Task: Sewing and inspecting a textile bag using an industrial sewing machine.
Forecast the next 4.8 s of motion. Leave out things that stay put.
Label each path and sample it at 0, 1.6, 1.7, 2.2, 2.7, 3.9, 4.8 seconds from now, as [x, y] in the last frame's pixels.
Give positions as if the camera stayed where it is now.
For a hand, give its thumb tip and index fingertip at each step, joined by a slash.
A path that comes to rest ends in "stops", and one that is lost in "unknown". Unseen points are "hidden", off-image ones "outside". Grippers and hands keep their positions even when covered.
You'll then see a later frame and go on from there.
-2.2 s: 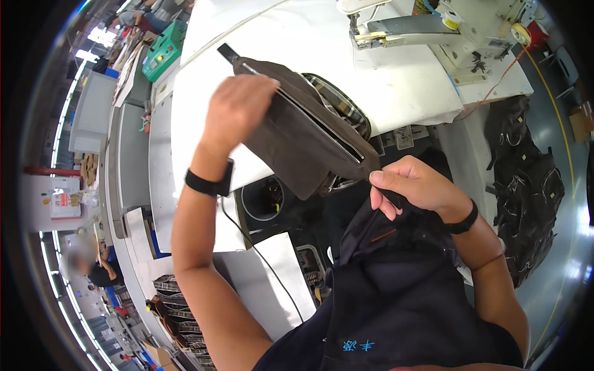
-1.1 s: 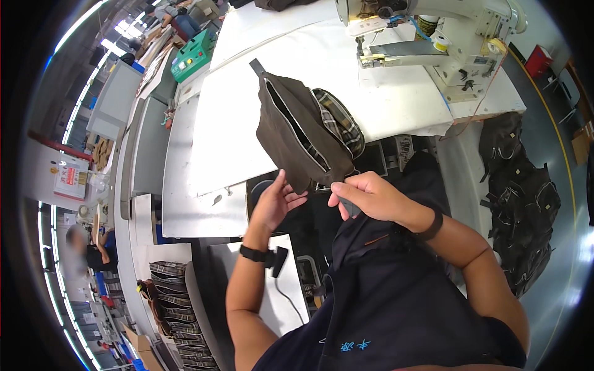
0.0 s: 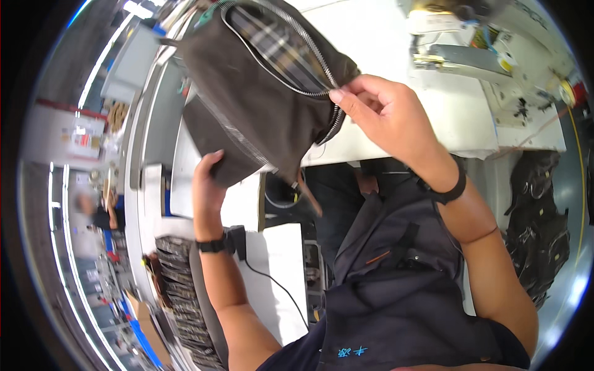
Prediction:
dark brown zippered canvas bag: [265, 88] [287, 109] [286, 109] [286, 111] [296, 90] outside hidden
left hand: [216, 152]/[225, 147] [272, 132]/[267, 126] [273, 133]/[263, 122] [260, 152]/[264, 147] [295, 121]/[302, 128] [324, 54]/[316, 35] [284, 138]/[261, 120]
right hand: [337, 101]/[350, 105] [280, 109]/[282, 108] [274, 106]/[277, 104] [346, 101]/[340, 82] [404, 111]/[402, 104] [407, 114]/[405, 112] [393, 98]/[391, 100]

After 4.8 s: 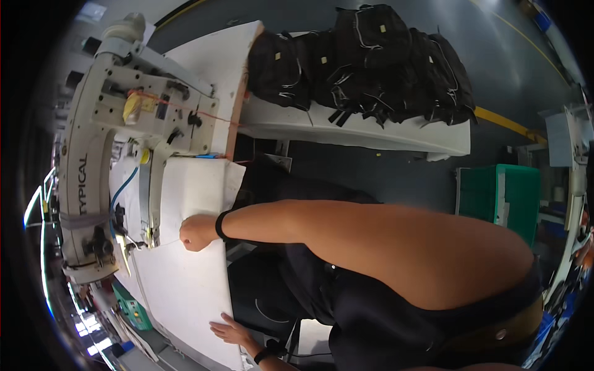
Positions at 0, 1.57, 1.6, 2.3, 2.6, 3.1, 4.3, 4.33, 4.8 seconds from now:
dark brown zippered canvas bag: [373, 39] [374, 38] [372, 37] [234, 176] [243, 290] [296, 295] [294, 304] [291, 304] [291, 298]
left hand: [223, 314]/[209, 323] [225, 314]/[212, 322] [224, 314]/[210, 321] [208, 317]/[176, 301] [231, 323]/[208, 304] [275, 320]/[283, 306] [303, 351]/[292, 347] [305, 358]/[294, 351] [311, 352]/[301, 345]
right hand: [191, 243]/[194, 242] [377, 47]/[377, 41] [378, 38]/[378, 34] [158, 141]/[164, 131] [200, 283]/[201, 282] [273, 275]/[276, 277] [298, 240]/[300, 244] stops

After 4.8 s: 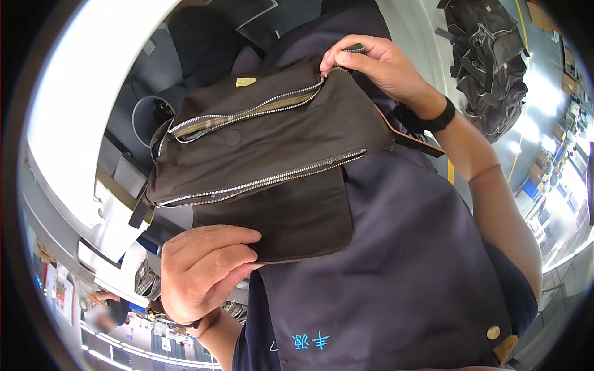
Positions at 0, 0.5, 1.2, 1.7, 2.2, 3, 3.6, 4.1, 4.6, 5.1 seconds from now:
dark brown zippered canvas bag: [265, 144] [253, 147] [244, 94] [237, 102] [230, 83] [224, 85] [237, 86] [238, 85] [269, 67] [193, 159]
left hand: [261, 272]/[250, 255] [249, 263]/[237, 234] [223, 140]/[151, 134] [110, 174]/[116, 118] [108, 117]/[143, 95] [123, 106]/[143, 96] [143, 120]/[153, 100] [138, 103]/[158, 80] [148, 143]/[145, 107] unknown
right hand: [340, 57]/[329, 64] [347, 49]/[335, 56] [351, 22]/[334, 22] [339, 25]/[327, 29] [403, 1]/outside [215, 82]/[204, 71] [192, 103]/[182, 94] [173, 102]/[172, 108] [172, 138]/[180, 137] unknown

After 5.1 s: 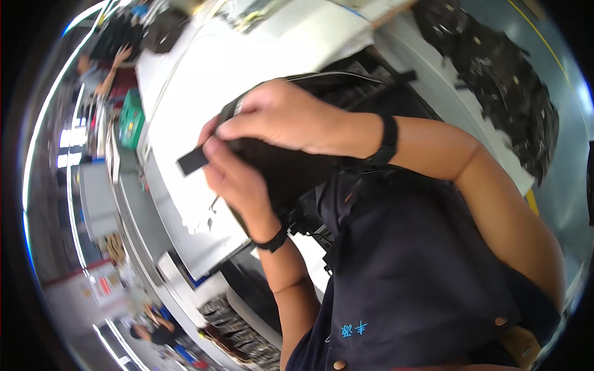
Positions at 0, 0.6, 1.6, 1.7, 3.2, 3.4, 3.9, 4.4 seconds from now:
dark brown zippered canvas bag: [297, 139] [170, 132] [196, 119] [206, 115] [268, 65] [267, 67] [262, 77] [265, 64]
left hand: [211, 142]/[216, 125] [106, 144]/[106, 133] [149, 136]/[160, 124] [157, 132]/[168, 121] [242, 39]/[236, 46] [229, 47]/[227, 53] [231, 53]/[222, 44] [223, 22]/[228, 18]
right hand: [226, 132]/[240, 139] [109, 132]/[115, 138] [172, 130]/[171, 127] [182, 122]/[180, 120] [238, 74]/[242, 76] [236, 72]/[243, 74] [228, 68]/[237, 70] [236, 47]/[247, 50]

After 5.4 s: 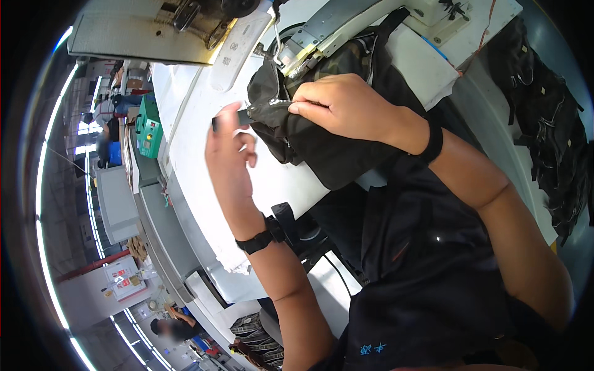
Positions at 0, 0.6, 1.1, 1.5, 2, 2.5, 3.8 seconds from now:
dark brown zippered canvas bag: [334, 121] [311, 117] [328, 117] [336, 117] [340, 111] [340, 112] [344, 106]
left hand: [223, 116]/[240, 110] [275, 107]/[271, 96] [270, 108]/[261, 95] [269, 102]/[258, 92] [268, 85]/[257, 79] [256, 78]/[261, 67] [262, 80]/[259, 65]
right hand: [297, 110]/[304, 104] [302, 98]/[292, 88] [297, 102]/[289, 95] [302, 91]/[306, 93] [295, 74]/[313, 74] [291, 68]/[311, 71] [307, 42]/[300, 30]

